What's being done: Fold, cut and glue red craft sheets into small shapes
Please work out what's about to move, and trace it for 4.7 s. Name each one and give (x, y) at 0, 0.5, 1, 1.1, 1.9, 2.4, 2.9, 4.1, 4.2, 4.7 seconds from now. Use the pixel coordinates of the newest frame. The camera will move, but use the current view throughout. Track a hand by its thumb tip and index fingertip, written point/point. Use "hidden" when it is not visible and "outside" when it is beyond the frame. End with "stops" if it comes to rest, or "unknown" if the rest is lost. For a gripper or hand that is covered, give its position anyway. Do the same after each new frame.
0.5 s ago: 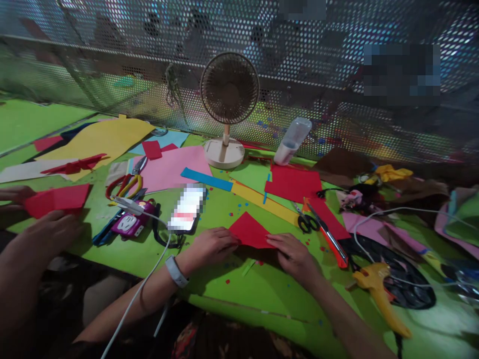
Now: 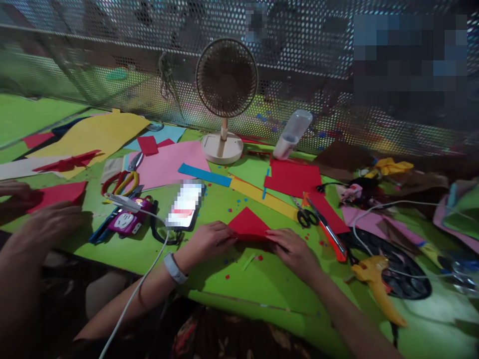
left hand: (235, 240)/(238, 239) (228, 230)/(234, 217) (249, 273)/(256, 231) (249, 274)/(256, 232) (242, 271)/(248, 231) unknown
right hand: (273, 243)/(264, 237) (273, 239)/(270, 241) (270, 234)/(270, 224) (271, 234)/(273, 219) (260, 248)/(255, 230) (275, 241)/(263, 236) (268, 240)/(261, 237) (260, 237)/(261, 237) stops

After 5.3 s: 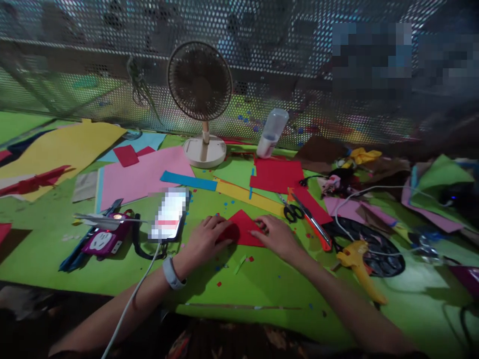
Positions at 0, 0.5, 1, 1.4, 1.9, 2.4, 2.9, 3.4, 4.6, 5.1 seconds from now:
small red folded triangle sheet: (242, 228) (251, 233) (252, 234) (251, 232) (264, 221) stops
large red craft sheet: (278, 175) (284, 170) (280, 172) (278, 167) (288, 155) (226, 239) (226, 227) (226, 226) (218, 226) (217, 224)
left hand: (230, 240)/(233, 224) (237, 253)/(243, 230) (239, 256)/(244, 232) (239, 255)/(243, 229) (255, 224)/(248, 190) (209, 255)/(224, 246) (217, 240)/(212, 247) (216, 237)/(212, 242) (241, 287)/(237, 239) (238, 282)/(231, 236)
right hand: (252, 229)/(256, 221) (255, 173)/(262, 170) (257, 171)/(267, 166) (267, 164)/(273, 164) (282, 182)/(274, 169) (257, 268)/(238, 259) (243, 268)/(237, 242) (236, 286)/(233, 244) (237, 279)/(233, 244) (237, 276)/(232, 244)

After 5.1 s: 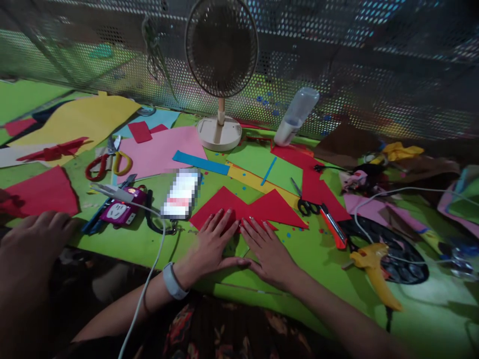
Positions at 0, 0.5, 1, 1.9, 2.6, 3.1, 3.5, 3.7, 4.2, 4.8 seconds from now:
large red craft sheet: (227, 207) (228, 209) (227, 216) (240, 241) (239, 229) (244, 228) (245, 224) (246, 227) (249, 221) (232, 184)
left hand: (243, 264)/(240, 221) (236, 271)/(236, 222) (221, 274)/(221, 225) (212, 247)/(222, 244) (222, 227)/(218, 216) (240, 285)/(245, 238) (236, 291)/(243, 238) (222, 287)/(230, 235) (228, 242)/(240, 228) (230, 206)/(232, 202)
right hand: (242, 259)/(239, 228) (250, 256)/(251, 223) (242, 201)/(245, 193) (258, 252)/(256, 249) (255, 232)/(260, 235) (256, 231)/(261, 231) (239, 282)/(242, 242) (249, 279)/(250, 244) (258, 244)/(248, 236) (242, 178)/(246, 185)

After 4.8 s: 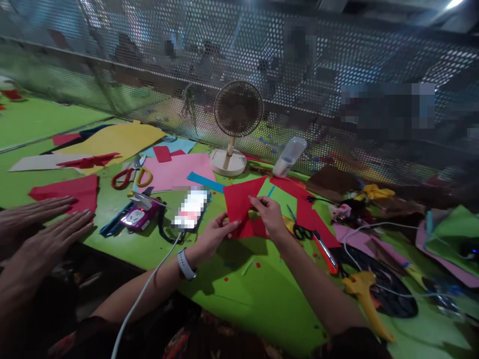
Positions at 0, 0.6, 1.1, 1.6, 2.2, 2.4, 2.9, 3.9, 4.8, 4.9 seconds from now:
large red craft sheet: (240, 201) (243, 201) (248, 215) (251, 229) (250, 213) (247, 224) (242, 218) (240, 223) stops
orange utility knife: (326, 253) (326, 253) (326, 253) (326, 253) (330, 249) (325, 245) (336, 242) (294, 248) (282, 247) (282, 246)
left hand: (238, 220)/(239, 218) (239, 221)/(238, 221) (218, 200)/(227, 201) (237, 235)/(233, 231) (230, 231)/(241, 230) (226, 235)/(236, 237) (237, 232)/(235, 230) (234, 214)/(232, 215) (230, 244)/(240, 223) (234, 249)/(241, 223)
right hand: (250, 197)/(252, 204) (259, 188)/(261, 199) (252, 208)/(252, 207) (260, 217)/(256, 216) (317, 249)/(316, 245) (325, 255)/(327, 247) (340, 251)/(344, 248) (306, 258)/(296, 244) (286, 253)/(279, 239) (284, 251)/(278, 238)

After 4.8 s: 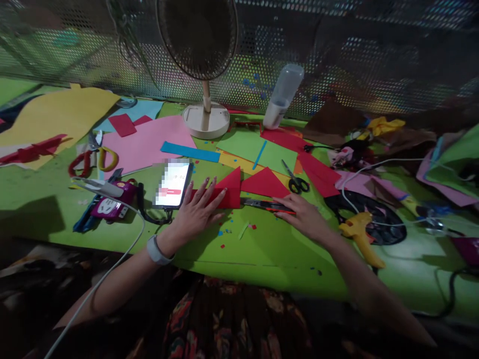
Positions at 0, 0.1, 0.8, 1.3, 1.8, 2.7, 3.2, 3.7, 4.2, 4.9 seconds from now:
orange utility knife: (275, 207) (275, 207) (267, 208) (260, 208) (257, 212) (254, 210) (249, 213) (245, 211) (238, 212) (224, 223)
left hand: (221, 214)/(228, 191) (225, 218)/(229, 191) (230, 224)/(233, 193) (230, 224)/(232, 193) (230, 226)/(232, 193) (223, 234)/(224, 197) (221, 227)/(218, 194) (208, 198)/(219, 195) stops
right hand: (280, 211)/(272, 199) (278, 210)/(271, 197) (272, 211)/(263, 199) (269, 213)/(261, 202) (266, 216)/(258, 205) (264, 216)/(256, 205) (259, 218)/(251, 207) (253, 217)/(246, 205) (246, 218)/(241, 208) (237, 227)/(229, 216)

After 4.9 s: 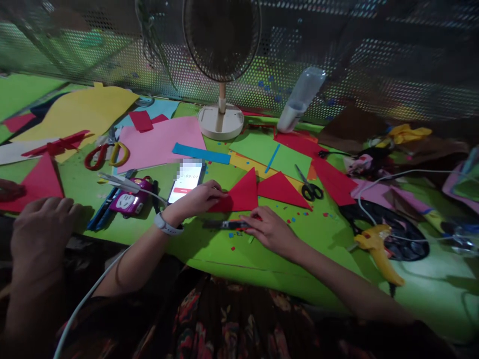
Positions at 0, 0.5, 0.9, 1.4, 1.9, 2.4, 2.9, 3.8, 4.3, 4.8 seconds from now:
large red craft sheet: (242, 194) (239, 191) (255, 193) (243, 185) (243, 177) (271, 213) (270, 220) (270, 223) (270, 223) (258, 237)
orange utility knife: (236, 224) (315, 185) (331, 184) stops
left hand: (219, 198)/(230, 198) (223, 201)/(224, 187) (244, 207)/(246, 203) (238, 186)/(231, 172) (238, 188)/(230, 172) (263, 223)/(260, 216) (265, 229)/(264, 224) (265, 232)/(262, 229) (265, 232)/(259, 230) (264, 212)/(258, 221)
right hand: (248, 229)/(240, 218) (315, 191)/(315, 181) (290, 206)/(285, 186) (316, 163)/(303, 168) (269, 200)/(263, 195) (276, 195)/(273, 201) (277, 194)/(275, 198) (281, 191)/(279, 195) (281, 191)/(278, 195) (268, 200)/(264, 204)

